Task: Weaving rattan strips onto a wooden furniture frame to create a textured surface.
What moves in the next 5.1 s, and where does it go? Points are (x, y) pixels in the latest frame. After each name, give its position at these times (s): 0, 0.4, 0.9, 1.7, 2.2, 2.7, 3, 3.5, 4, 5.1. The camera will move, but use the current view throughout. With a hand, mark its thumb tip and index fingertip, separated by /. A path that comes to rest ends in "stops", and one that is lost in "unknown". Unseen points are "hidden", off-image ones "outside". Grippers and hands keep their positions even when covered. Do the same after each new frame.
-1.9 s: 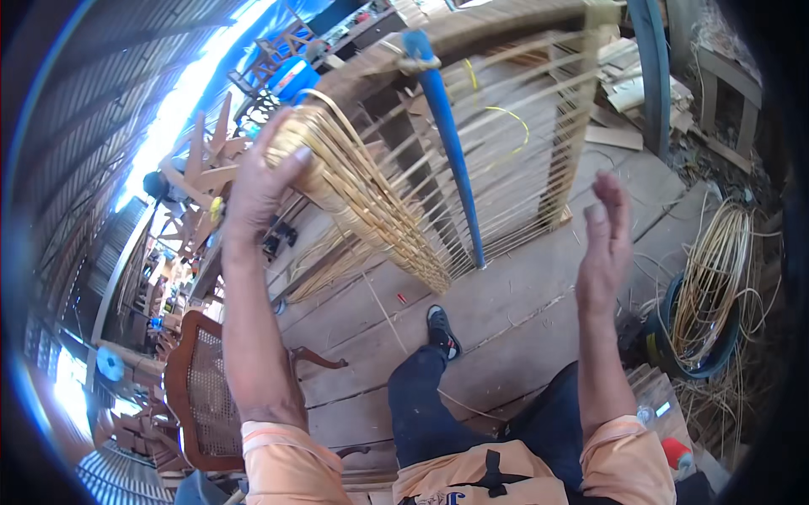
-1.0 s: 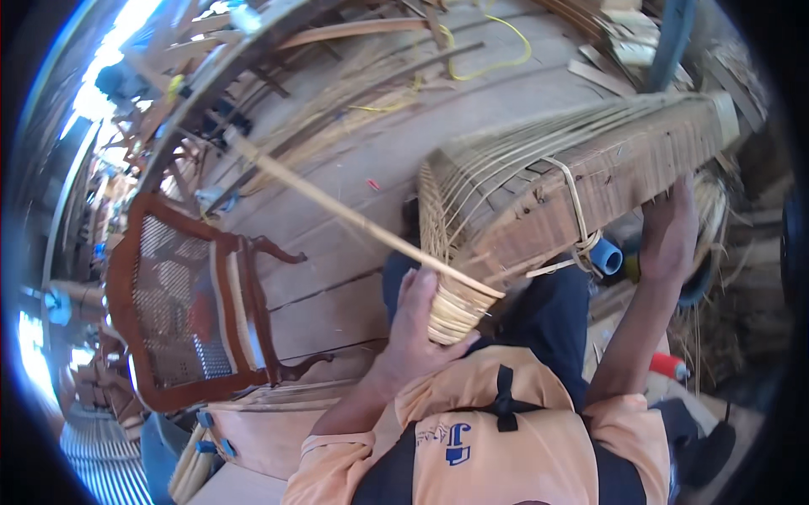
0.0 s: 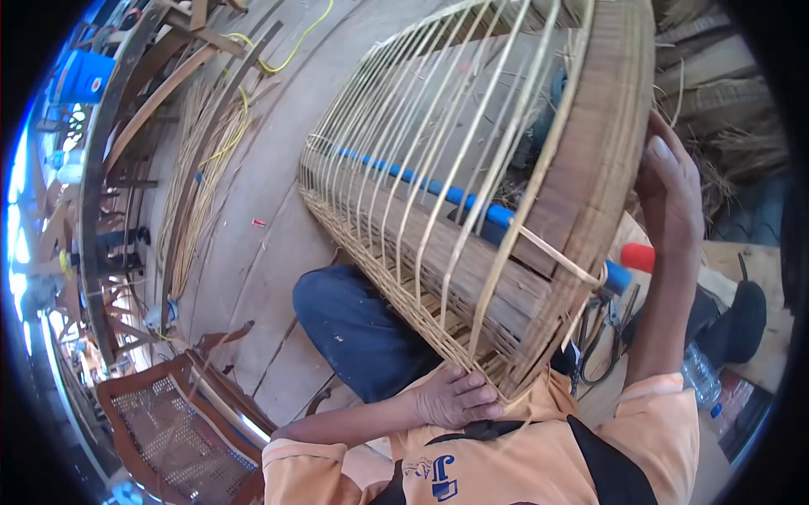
wooden furniture frame with rattan weave: (474, 189) (443, 150) (424, 127) (419, 133) (434, 121) (407, 127) stops
long flexible rattan strip: (521, 424) (545, 391) (492, 363) (463, 329) (425, 308) (592, 255) (453, 274) (507, 295) (517, 285) (463, 204)
left hand: (489, 408)/(503, 411) (517, 339)/(531, 321) (515, 294)/(520, 260) (511, 268)/(515, 247) (473, 247)/(484, 236) (402, 311)/(404, 276) (427, 283)/(414, 284) (481, 292)/(460, 292) (428, 322)/(426, 327) (392, 249)/(386, 250)
right hand: (660, 141)/(640, 112) (591, 78)/(582, 78) (534, 57)/(536, 57) (341, 461)/(341, 443) (273, 454)/(288, 429) (447, 317)/(449, 296) (575, 253)/(572, 230) (587, 314)/(597, 262) (678, 252)/(679, 246) (546, 194)/(559, 189)

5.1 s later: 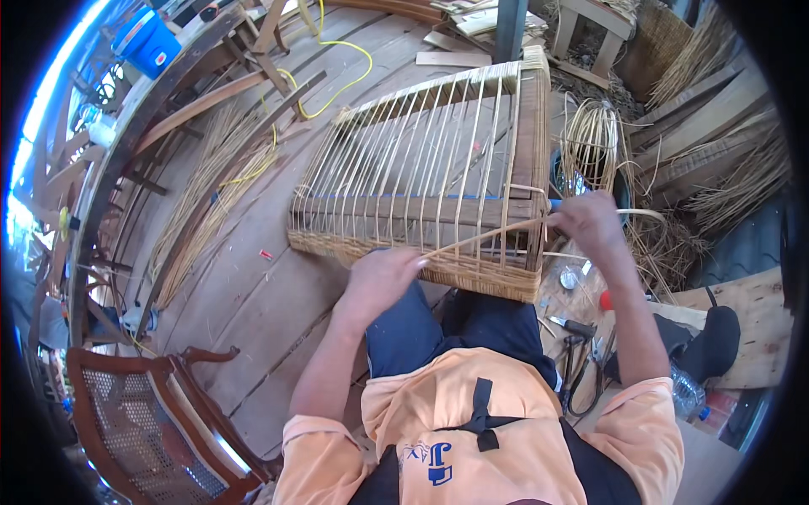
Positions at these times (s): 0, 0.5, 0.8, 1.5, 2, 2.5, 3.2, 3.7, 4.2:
long flexible rattan strip: (487, 235) (623, 242) (644, 263) (511, 251) (506, 251) (497, 248) (499, 246) (468, 245) (468, 246)
left hand: (431, 265)/(422, 270) (470, 287)/(462, 287) (475, 285)/(460, 294) (478, 248)/(473, 238) (472, 244)/(468, 244) (446, 237)/(450, 246) (454, 234)/(449, 248) (417, 229)/(412, 236) (409, 232)/(413, 230)
right hand: (544, 230)/(552, 227) (515, 277)/(519, 272) (517, 289)/(533, 289) (538, 260)/(551, 263) (530, 261)/(543, 262) (557, 270)/(554, 262) (560, 260)/(553, 253) (523, 256)/(530, 252) (524, 251)/(525, 249)

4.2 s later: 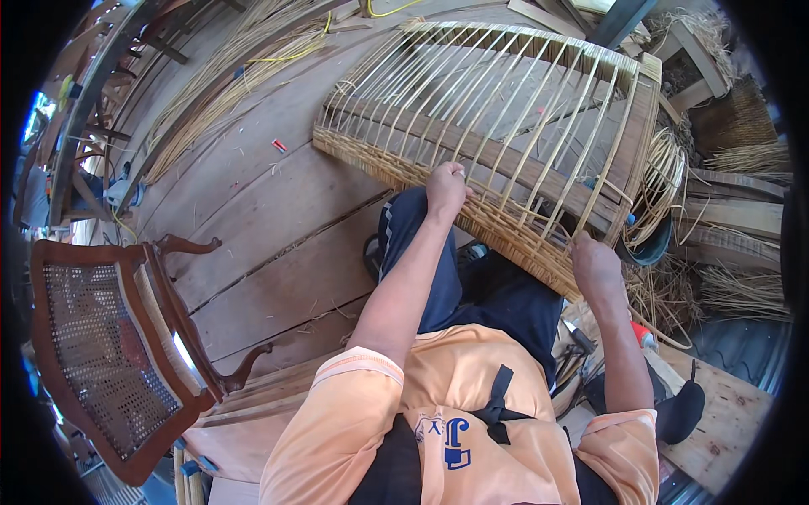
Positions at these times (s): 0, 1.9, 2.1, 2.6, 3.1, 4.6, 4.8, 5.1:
wooden furniture frame with rattan weave: (493, 141) (493, 141) (493, 141) (493, 141) (493, 141) (542, 150) (555, 156) (543, 144)
long flexible rattan strip: (525, 215) (504, 214) (524, 225) (582, 256) (553, 243) (581, 260) (590, 266) (580, 272)
left hand: (462, 172)/(465, 170) (319, 165)/(324, 163) (267, 186)/(265, 188) (409, 164)/(395, 162) (359, 167)/(354, 155) (558, 255)/(571, 240) (576, 275)/(586, 257) (583, 290)/(574, 283)
right hand: (582, 249)/(582, 247) (594, 281)/(599, 250) (642, 305)/(649, 289) (674, 333)/(678, 329) (643, 322)/(650, 319) (591, 254)/(586, 243) (588, 250)/(581, 242) (579, 260)/(576, 248)

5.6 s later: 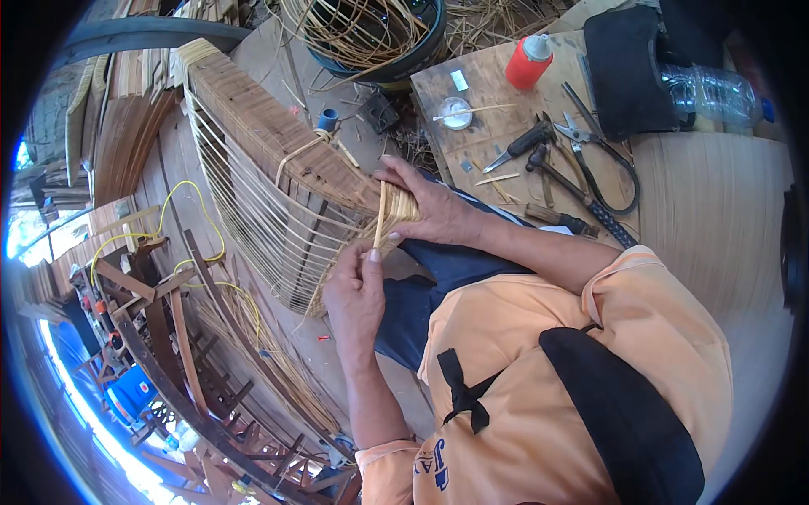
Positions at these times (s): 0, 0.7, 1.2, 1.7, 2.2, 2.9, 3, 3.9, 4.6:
wooden furniture frame with rattan weave: (284, 183) (280, 185) (286, 195) (286, 195) (286, 195) (286, 195) (286, 195) (295, 230) (304, 230)
long flexible rattan strip: (380, 217) (369, 218) (377, 215) (376, 215) (377, 212) (371, 236) (364, 246) (383, 242) (409, 212)
hammer with black patterned handle: (579, 196) (579, 196) (575, 191) (495, 204) (484, 194) (541, 195) (553, 186) stops
left hand: (369, 252)/(374, 261) (363, 247)/(366, 264) (373, 246)/(365, 269) (373, 247)/(366, 267) (372, 247)/(365, 268) (379, 257)/(376, 270) (378, 261)/(377, 271) (318, 283)/(328, 287) (316, 298)/(326, 306)
right hand: (397, 235)/(386, 158) (395, 227)/(384, 173) (571, 189)/(567, 175) (478, 192)/(482, 209) (460, 165)/(464, 187) (492, 205)/(478, 167) (431, 208)/(405, 174) (429, 213)/(405, 200) (416, 200)/(407, 164)

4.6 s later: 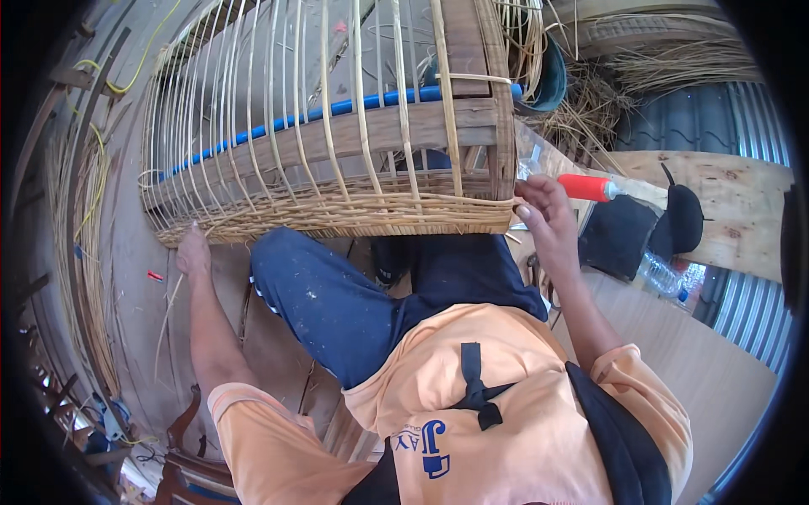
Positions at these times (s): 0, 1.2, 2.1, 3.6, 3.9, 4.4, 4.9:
wooden furniture frame with rattan weave: (329, 133) (324, 122) (307, 99) (358, 60) (334, 101) (312, 98) (306, 105)
long flexible rattan strip: (354, 202) (218, 222) (244, 276) hidden (236, 326) (225, 290) (195, 294)
left hand: (196, 222)/(194, 241) (217, 230)/(230, 232) (286, 222)/(264, 215) (410, 256)/(383, 213) (369, 277)/(342, 237) (276, 240)/(277, 201) (235, 248)/(238, 214)
right hand: (517, 212)/(527, 182) (515, 194)/(503, 159) (528, 148)/(515, 113) (475, 234)/(454, 207) (478, 200)/(465, 187) (484, 224)/(473, 186) (489, 222)/(484, 190)

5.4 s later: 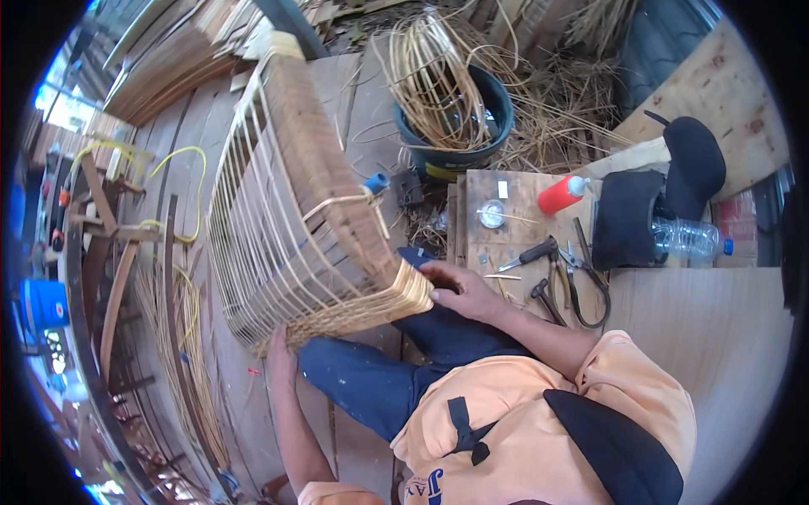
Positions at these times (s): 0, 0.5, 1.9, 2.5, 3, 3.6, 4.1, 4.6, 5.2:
wooden furniture frame with rattan weave: (303, 221) (299, 204) (301, 205) (310, 222) stops
straight rattan strip: hidden hidden (560, 138) (508, 109) (334, 320) (315, 305) (333, 290) (319, 301) (351, 297)
left hand: (286, 345)/(282, 326) (313, 349)/(302, 339) (328, 332)/(309, 315) (391, 298)/(376, 268) (286, 332)/(298, 318) (242, 340)/(250, 334) (257, 329)/(265, 328) (254, 337)/(258, 330) (262, 339)/(267, 339)
right hand: (432, 294)/(421, 271) (429, 297)/(419, 270) (590, 153)/(591, 156) (531, 164)/(510, 149) (443, 271)/(454, 269) (454, 227)/(468, 226) (450, 222)/(464, 224) (468, 211)/(477, 217) (437, 241)/(442, 242)

